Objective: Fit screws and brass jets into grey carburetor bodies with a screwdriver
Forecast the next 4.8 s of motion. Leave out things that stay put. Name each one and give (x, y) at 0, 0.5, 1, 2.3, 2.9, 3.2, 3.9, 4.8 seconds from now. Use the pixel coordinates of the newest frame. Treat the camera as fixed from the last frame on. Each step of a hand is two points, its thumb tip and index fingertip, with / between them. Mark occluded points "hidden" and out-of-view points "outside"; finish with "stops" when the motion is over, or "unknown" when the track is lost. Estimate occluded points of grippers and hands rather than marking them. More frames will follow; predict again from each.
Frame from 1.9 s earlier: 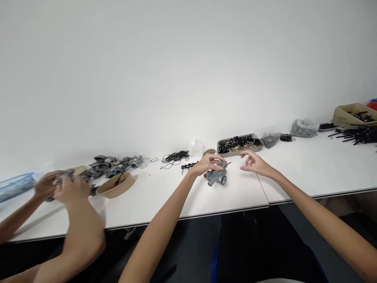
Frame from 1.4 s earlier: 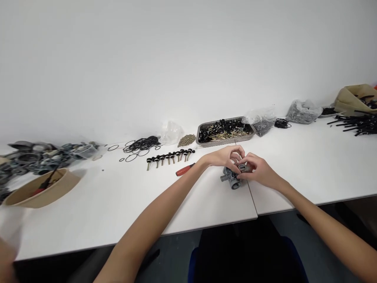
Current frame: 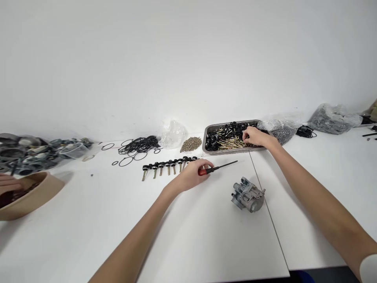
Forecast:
grey carburetor body: (248, 196) (248, 196) (248, 196) (240, 200) (232, 200) (230, 191) (236, 210) (228, 209)
brass shaft with black lever: hidden hidden (183, 153) (198, 218) (197, 219) (197, 218) (201, 214) (201, 206)
left hand: (210, 174)/(212, 169) (192, 158)/(197, 154) (189, 155)/(186, 156) (196, 217)/(187, 223) (195, 216)/(188, 221) (195, 215)/(188, 221) (198, 213)/(190, 220) (199, 204)/(191, 210)
right hand: (247, 141)/(245, 143) (245, 137)/(244, 138) (233, 171)/(231, 174) (231, 205)/(230, 191) (233, 215)/(231, 186) (228, 217)/(238, 184) (246, 226)/(225, 193) (234, 222)/(223, 205)

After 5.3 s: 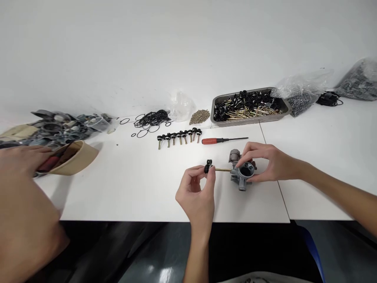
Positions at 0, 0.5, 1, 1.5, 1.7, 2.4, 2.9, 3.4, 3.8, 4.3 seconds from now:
grey carburetor body: (242, 170) (247, 179) stops
red-handled screwdriver: (224, 140) (224, 140) (224, 140) (224, 140) (224, 140) (224, 140) (226, 139) (180, 80) (190, 101) (187, 95)
brass shaft with black lever: (215, 169) (239, 184) (236, 184) stops
left hand: (212, 167)/(206, 173) (228, 180)/(231, 190) (228, 186)/(230, 184) (233, 187)/(235, 187) (233, 191)/(234, 188) (214, 146)/(215, 144) (218, 140)/(222, 141) (176, 68)/(167, 67) (195, 97)/(189, 95) (192, 89)/(185, 87)
right hand: (246, 181)/(237, 169) (252, 192)/(241, 182) (258, 179)/(247, 169) (255, 178)/(246, 170) (255, 177)/(246, 170) (252, 166)/(247, 163) (262, 117)/(260, 119) (257, 115)/(258, 113) (262, 115)/(260, 116) (254, 105)/(254, 108)

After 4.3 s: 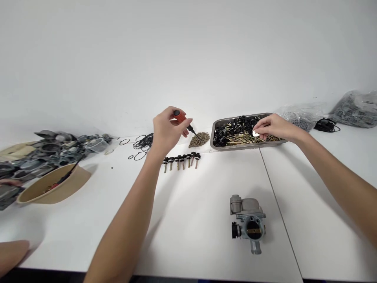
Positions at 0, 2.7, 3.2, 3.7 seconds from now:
grey carburetor body: (249, 222) (242, 225) (242, 223) (249, 220)
red-handled screwdriver: (188, 125) hidden hidden (186, 132)
brass shaft with black lever: (237, 230) (229, 222) (229, 222) (238, 230)
round brass valve plate: (256, 133) hidden (242, 229) (254, 229)
right hand: (253, 132)/(254, 134) (247, 222)/(236, 225) (241, 246)/(242, 223) (250, 220)/(249, 205)

